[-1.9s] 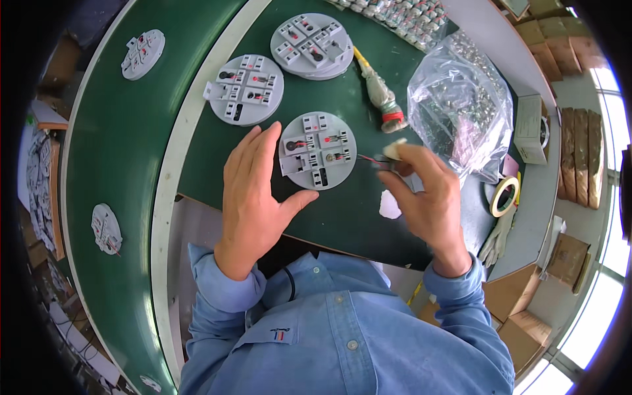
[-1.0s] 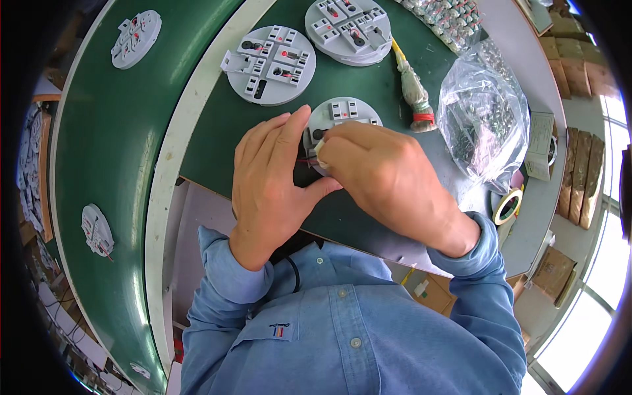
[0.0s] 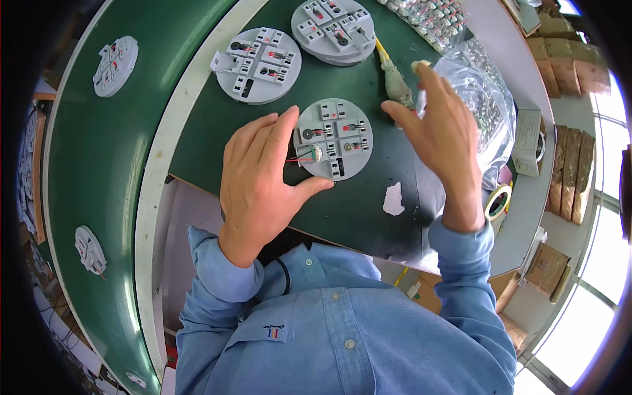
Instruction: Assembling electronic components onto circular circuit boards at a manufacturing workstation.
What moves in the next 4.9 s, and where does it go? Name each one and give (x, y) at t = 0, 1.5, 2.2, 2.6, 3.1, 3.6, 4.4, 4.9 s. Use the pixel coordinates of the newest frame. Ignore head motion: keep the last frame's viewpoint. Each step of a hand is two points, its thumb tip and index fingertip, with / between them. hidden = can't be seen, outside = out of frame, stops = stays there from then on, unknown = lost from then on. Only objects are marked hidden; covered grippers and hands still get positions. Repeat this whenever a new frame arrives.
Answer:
round gray plastic board: (333, 139) (333, 139) (333, 139) (333, 139) (365, 94) (376, 120) (325, 120) (330, 142)
glue tube with yellow tip: (395, 84) (382, 123) (392, 92) (406, 84) stops
left hand: (316, 182)/(297, 113) (314, 159)/(304, 90) (348, 130)/(357, 109) (351, 126)/(358, 108) (380, 119)/(371, 118) (378, 128)/(370, 123) (352, 130)/(365, 115) (339, 117)/(329, 112)
right hand: (402, 101)/(411, 77) (348, 134)/(370, 102) (386, 115)/(405, 90) (384, 118)/(407, 78) (342, 145)/(384, 77) (344, 141)/(385, 76) (333, 155)/(371, 79) (451, 105)/(451, 90)

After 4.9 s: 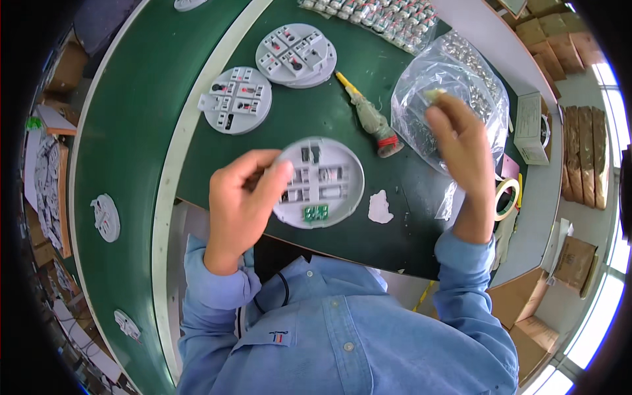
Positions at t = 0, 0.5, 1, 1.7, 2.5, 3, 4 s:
round gray plastic board: (316, 183) (314, 179) (314, 178) (312, 178) (122, 138) (113, 186) (113, 186)
clear plastic bag of metal parts: (451, 102) (461, 108) (459, 107) (472, 107) (474, 101) (468, 98) (467, 101)
left hand: (294, 173)/(290, 166) (286, 151)/(292, 162) (284, 149)/(292, 160) (279, 151)/(286, 161) (130, 157)/(118, 149) (102, 219)/(87, 213) (304, 170)/(288, 143)
right hand: (425, 121)/(427, 102) (461, 112)/(474, 95) (426, 100)/(426, 83) (443, 86)/(448, 74) (474, 86)/(476, 82) (472, 82)/(467, 77) (363, 165)/(363, 151)

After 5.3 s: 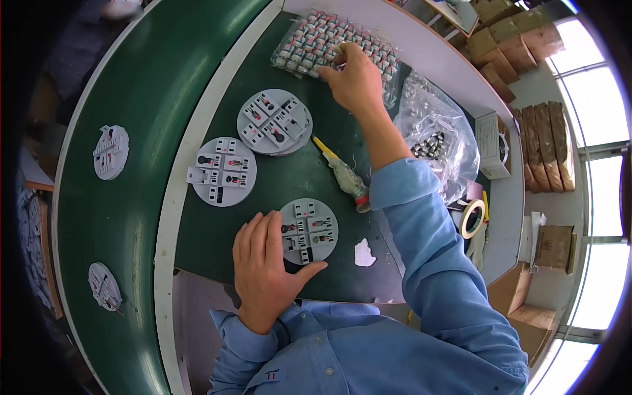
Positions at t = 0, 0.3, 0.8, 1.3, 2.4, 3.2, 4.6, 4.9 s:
glue tube with yellow tip: (346, 177) (346, 177) (346, 177) (346, 177) (381, 142) (372, 178) (357, 171) (357, 171)
small motor with wires: (336, 61) (340, 67) (368, 236) (286, 237) (287, 219) (287, 219) hidden hidden
left hand: (314, 265)/(277, 216) (314, 263)/(275, 212) (305, 258)/(261, 205) (291, 253)/(254, 199) (297, 240)/(265, 179) (298, 223)/(269, 163) (316, 185)/(319, 174) (312, 192)/(316, 174)
right hand: (318, 70)/(338, 50) (338, 87)/(350, 62) (373, 242)/(376, 223) (296, 246)/(292, 232) (372, 173)/(382, 151) (330, 195)/(344, 166) (418, 134)/(425, 131) (414, 123)/(423, 121)

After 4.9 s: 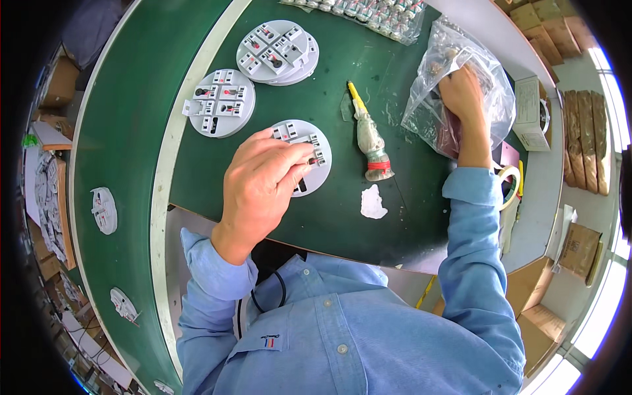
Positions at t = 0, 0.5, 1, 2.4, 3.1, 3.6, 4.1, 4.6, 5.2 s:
round gray plastic board: (298, 157) (293, 158) (285, 165) (273, 160) (267, 160) (262, 162) (214, 177) (111, 187) (117, 190)
round gray plastic board: (104, 210) (104, 210) (104, 210) (104, 210) (104, 210) (104, 210) (104, 210) (104, 210) (128, 268)
clear plastic bag of metal parts: (459, 91) (455, 91) (458, 89) (452, 87) (457, 84) (455, 87) (460, 85) (464, 77) (444, 75)
left hand: (306, 171)/(306, 150) (288, 187)/(273, 151) (239, 132)/(249, 176) (231, 127)/(251, 169) (224, 130)/(245, 170) (224, 132)/(246, 173) (189, 156)/(213, 179) (137, 172)/(123, 171) (118, 247)/(118, 249)
right hand: (438, 68)/(448, 65) (443, 71)/(448, 68) (445, 69)/(449, 67) (430, 71)/(441, 71) (441, 60)/(443, 57) (440, 57)/(446, 75) (464, 76)/(469, 66) (458, 63)/(458, 55) (448, 68)/(449, 62)

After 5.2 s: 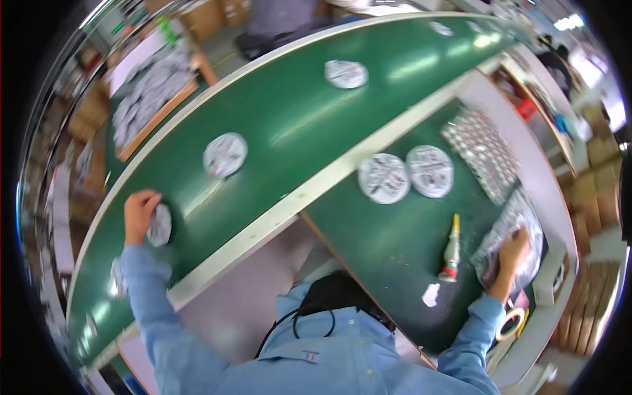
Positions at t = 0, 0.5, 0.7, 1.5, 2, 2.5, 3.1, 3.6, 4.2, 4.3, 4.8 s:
round gray plastic board: (159, 224) (239, 207) (387, 256) (408, 242) stops
small motor with wires: hidden hidden hidden hidden hidden (493, 158) (424, 243) (405, 248) (383, 253) stops
left hand: (158, 195)/(156, 197) (216, 184)/(213, 181) (361, 215)/(356, 210) (378, 283)/(395, 231) (383, 279)/(391, 228) (382, 276)/(393, 226) (381, 277)/(394, 217) (387, 266)/(397, 212) stops
right hand: (515, 237)/(518, 232) (509, 234)/(512, 237) (507, 233)/(510, 236) (401, 275)/(405, 267) (465, 194)/(473, 188) (484, 167)/(494, 155) (424, 249)/(428, 235) (391, 270)/(388, 255) (395, 266)/(393, 253) stops

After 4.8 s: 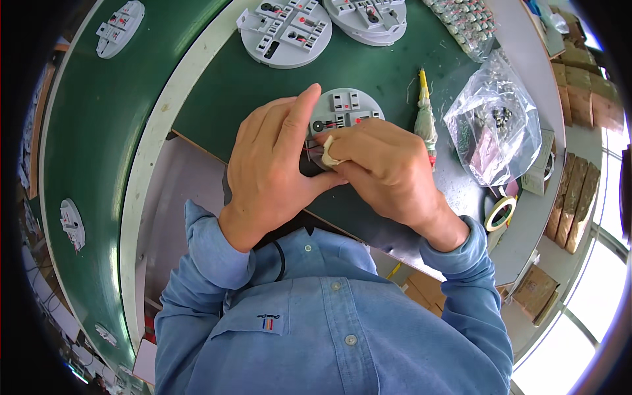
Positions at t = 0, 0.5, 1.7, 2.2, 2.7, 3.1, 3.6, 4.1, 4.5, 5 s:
round gray plastic board: (346, 122) (346, 122) (346, 122) (346, 122) (346, 122) (346, 122) (346, 122) (373, 92) (353, 114) (350, 113)
glue tube with yellow tip: (426, 118) (426, 118) (448, 137) (416, 129) (441, 124) (423, 123) stops
clear plastic bag of metal parts: (493, 120) (493, 120) (493, 120) (493, 120) (493, 120) (487, 116) (482, 118) stops
small motor with wires: (318, 153) (342, 122) (342, 122) (342, 122) hidden hidden hidden hidden hidden hidden
left hand: (332, 165)/(319, 86) (332, 172)/(325, 87) (340, 155)/(338, 75) (346, 154)/(348, 77) (371, 132)/(388, 84) (382, 116)/(392, 107) (365, 140)/(392, 99) (369, 91)/(360, 83) (328, 49)/(338, 104) (327, 46)/(340, 97)
right hand: (338, 169)/(330, 155) (399, 143)/(416, 116) (401, 134)/(430, 105) (381, 127)/(404, 99) (435, 148)/(446, 128) (483, 111)/(484, 105) (473, 90)/(476, 92) (481, 95)/(479, 94) (481, 95)/(483, 90) (484, 92)/(485, 88)

